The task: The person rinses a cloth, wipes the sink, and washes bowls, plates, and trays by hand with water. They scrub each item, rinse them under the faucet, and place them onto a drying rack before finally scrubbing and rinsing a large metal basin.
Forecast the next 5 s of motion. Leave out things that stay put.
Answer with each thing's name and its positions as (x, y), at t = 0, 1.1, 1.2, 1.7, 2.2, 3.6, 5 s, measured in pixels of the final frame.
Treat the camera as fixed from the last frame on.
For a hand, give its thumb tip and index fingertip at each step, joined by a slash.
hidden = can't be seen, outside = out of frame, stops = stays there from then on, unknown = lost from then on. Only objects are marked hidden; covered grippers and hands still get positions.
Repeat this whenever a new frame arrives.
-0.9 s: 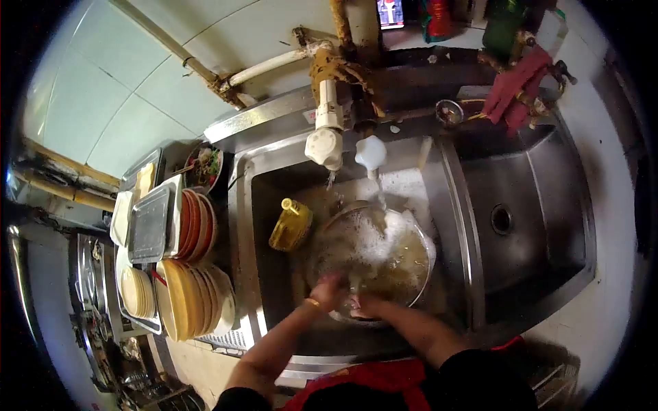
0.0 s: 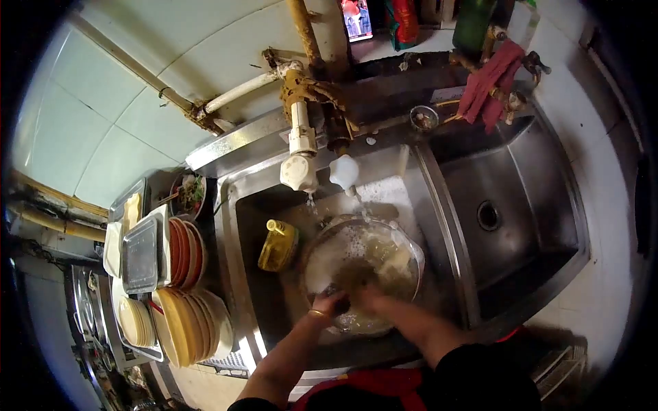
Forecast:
large metal basin: (362, 275) (362, 275) (362, 275) (362, 277) (362, 275) (271, 296) (341, 252)
steel wool scrubber: (347, 293) (346, 302) (349, 294) (417, 206) (378, 136) stops
left hand: (337, 286)/(342, 288) (336, 283)/(346, 280) (336, 281)/(346, 281) (319, 293)/(319, 291) (325, 335)/(324, 327) (250, 372)/(243, 378) (298, 273)/(294, 262)
right hand: (362, 296)/(362, 288) (332, 319)/(341, 289) (336, 310)/(342, 286) (410, 211)/(412, 205) (366, 191)/(365, 176) (393, 283)/(398, 271) (321, 293)/(316, 244)

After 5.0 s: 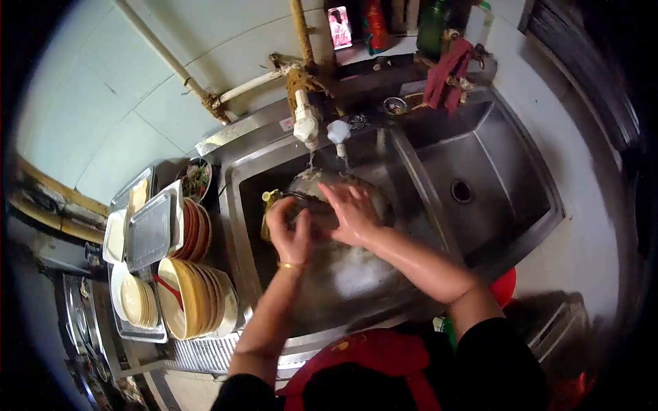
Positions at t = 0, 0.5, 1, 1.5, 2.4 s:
large metal basin: (337, 203) (329, 221) (333, 210) (327, 212) (327, 212)
left hand: (306, 212)/(302, 202) (317, 216)/(312, 209) (314, 193)/(313, 183) (302, 188)/(305, 181) (281, 207)/(286, 204)
right hand: (324, 234)/(319, 186) (315, 171)/(315, 150) (310, 151)/(305, 129) (318, 176)/(316, 154) (334, 247)/(325, 241)

